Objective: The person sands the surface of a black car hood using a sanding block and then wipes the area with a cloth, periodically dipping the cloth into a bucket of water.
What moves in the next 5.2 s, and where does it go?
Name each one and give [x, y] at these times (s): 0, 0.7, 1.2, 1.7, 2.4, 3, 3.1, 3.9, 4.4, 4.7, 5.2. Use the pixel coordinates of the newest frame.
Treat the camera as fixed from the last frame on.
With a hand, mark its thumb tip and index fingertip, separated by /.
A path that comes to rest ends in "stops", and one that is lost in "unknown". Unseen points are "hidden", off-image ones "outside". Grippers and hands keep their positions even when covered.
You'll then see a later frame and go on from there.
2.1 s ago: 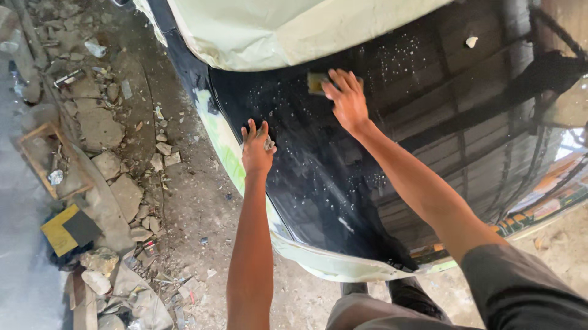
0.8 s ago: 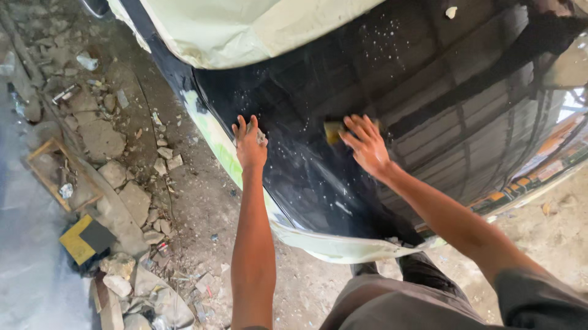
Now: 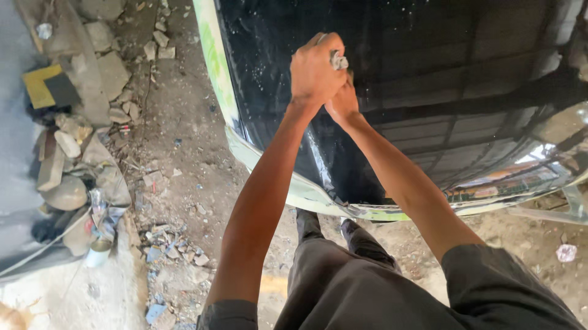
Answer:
yellow and grey sanding block: [348, 126] [355, 164] [365, 181] [367, 165] [372, 124] [391, 146] [398, 178] [375, 65] [394, 23] [362, 79] [306, 77]
crumpled grey cloth: [337, 60] [384, 86] [332, 144] [329, 152] [344, 149] [337, 150] [340, 150] [338, 142] [334, 143] [331, 146] [333, 151]
left hand: [335, 56]/[335, 50] [380, 88]/[382, 74] [339, 154]/[329, 128] [337, 162]/[325, 136] [346, 164]/[339, 132] [343, 162]/[344, 141] [343, 157]/[343, 137] [339, 149]/[338, 128] [335, 152]/[334, 131] [335, 153]/[334, 132] [341, 164]/[341, 138]
right hand: [327, 96]/[321, 84] [353, 163]/[343, 156] [364, 183]/[356, 176] [366, 168]/[358, 161] [377, 150]/[369, 136] [396, 162]/[387, 147] [400, 179]/[389, 168] [377, 79]/[369, 58] [397, 45]/[388, 24] [370, 77]/[360, 59] [312, 83]/[296, 69]

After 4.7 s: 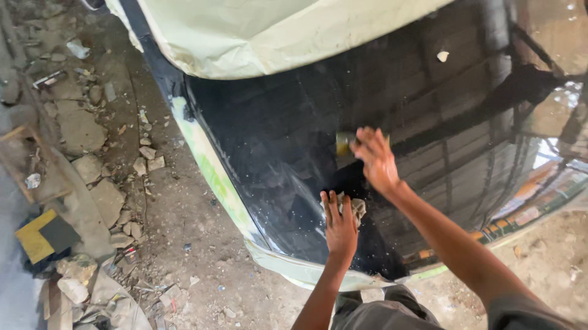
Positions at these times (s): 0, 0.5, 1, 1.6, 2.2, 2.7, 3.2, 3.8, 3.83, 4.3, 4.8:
yellow and grey sanding block: [358, 144] [308, 155] [391, 184] [397, 136] [347, 125] [378, 157] [401, 217] [458, 238] [456, 232] [450, 229] [428, 185]
crumpled grey cloth: [347, 209] [351, 213] [329, 186] [410, 82] [456, 76] [356, 179] [362, 190] [361, 199] [360, 199] [355, 200] [369, 178]
left hand: [353, 214]/[347, 196] [362, 223]/[355, 199] [336, 193]/[331, 175] [417, 89]/[411, 86] [459, 81]/[457, 69] [371, 187]/[360, 173] [368, 206]/[366, 186] [368, 213]/[367, 193] [368, 213]/[366, 193] [363, 214]/[361, 192] [374, 181]/[365, 161]
right hand: [365, 141]/[352, 129] [314, 157]/[297, 151] [393, 192]/[380, 175] [399, 149]/[391, 138] [361, 142]/[358, 134] [390, 182]/[378, 171] [409, 233]/[401, 226] [456, 236]/[451, 231] [456, 235]/[451, 232] [449, 228]/[442, 223] [429, 186]/[419, 177]

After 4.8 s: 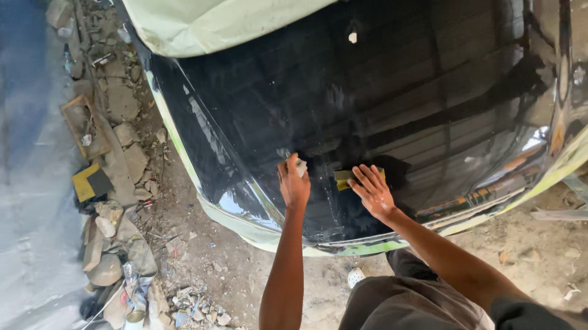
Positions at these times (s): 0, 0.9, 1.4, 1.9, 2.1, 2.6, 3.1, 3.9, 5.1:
yellow and grey sanding block: [356, 179] [316, 79] [332, 127] [304, 57] [321, 110] [359, 183] [517, 291] outside outside
crumpled grey cloth: [300, 167] outside [287, 7] [278, 21] [265, 93] [309, 164] [497, 261] outside outside
left hand: [307, 170]/[295, 151] outside unknown
right hand: [359, 180]/[347, 170] [319, 93]/[311, 85] [340, 139]/[328, 127] [310, 70]/[300, 61] [325, 123]/[316, 112] [366, 188]/[355, 179] [533, 278]/[517, 266] outside outside

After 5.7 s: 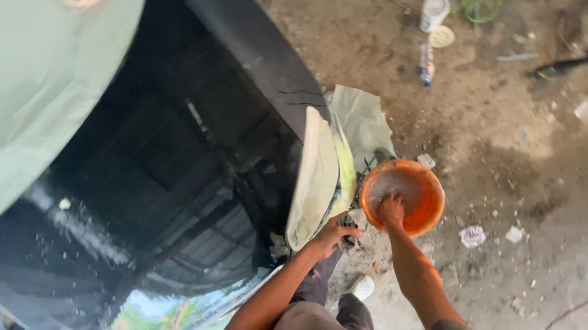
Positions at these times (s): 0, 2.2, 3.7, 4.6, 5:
yellow and grey sanding block: hidden [126, 298] [46, 189] [50, 194] [79, 218]
crumpled grey cloth: [352, 226] outside outside [30, 235] [45, 240]
left hand: [358, 233]/[354, 214] outside outside [57, 239]/[24, 234] [70, 245]/[38, 235]
right hand: [379, 197]/[388, 185] [134, 298]/[115, 300] [56, 194]/[38, 193] [65, 200]/[42, 200] [88, 215]/[64, 215]

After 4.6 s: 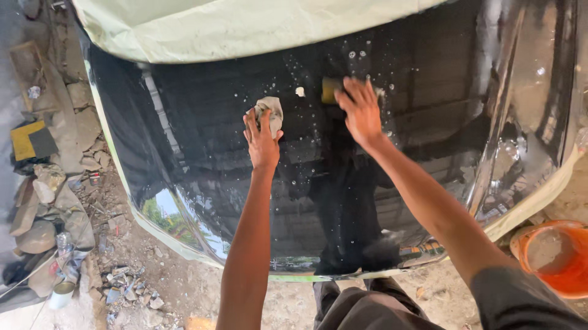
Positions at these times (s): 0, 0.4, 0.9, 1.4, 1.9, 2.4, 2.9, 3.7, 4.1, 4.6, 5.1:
yellow and grey sanding block: [346, 92] [344, 129] [384, 93] [428, 50] [486, 35] [473, 31] outside outside outside [440, 56] [381, 149]
crumpled grey cloth: [269, 116] [288, 129] [293, 126] [352, 113] [406, 78] [456, 19] [384, 105] [383, 100] [378, 98] [359, 98] [346, 134]
left hand: [283, 135]/[270, 112] [299, 148]/[295, 122] [302, 149]/[298, 124] [364, 131]/[365, 99] [411, 76]/[409, 63] [456, 36]/[457, 7] [400, 114]/[388, 88] [396, 111]/[386, 84] [392, 106]/[383, 81] [373, 112]/[364, 85] [350, 152]/[350, 125]
right hand: [348, 105]/[337, 92] [351, 131]/[336, 118] [390, 104]/[380, 89] [428, 70]/[422, 50] [473, 61]/[471, 43] [453, 50]/[449, 35] [508, 35]/[513, 10] [552, 5]/outside [551, 21]/outside [434, 82]/[430, 64] [389, 158]/[379, 144]

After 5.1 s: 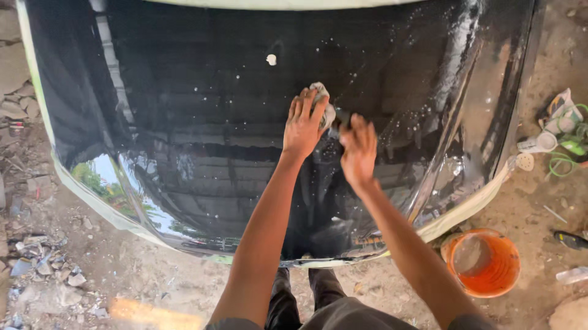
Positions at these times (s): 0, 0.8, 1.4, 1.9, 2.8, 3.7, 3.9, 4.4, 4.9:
yellow and grey sanding block: [349, 124] [327, 104] [280, 221] [334, 212] [388, 220] [459, 201] [460, 205] [497, 155] hidden
crumpled grey cloth: [320, 105] [268, 157] [270, 163] [271, 161] [279, 163] [413, 178] [443, 184] [516, 141] outside
left hand: [321, 124]/[325, 95] [271, 171]/[271, 150] [275, 177]/[275, 156] [280, 172]/[276, 153] [285, 175]/[285, 156] [418, 196]/[434, 178] [447, 201]/[459, 183] [515, 140]/[523, 132] [586, 103]/outside
right hand: [355, 134]/[348, 118] [332, 135]/[322, 118] [284, 217]/[276, 212] [339, 215]/[341, 204] [375, 230]/[388, 222] [447, 217]/[456, 205] [454, 216]/[466, 200] [487, 164]/[497, 148] [480, 126]/[486, 114]

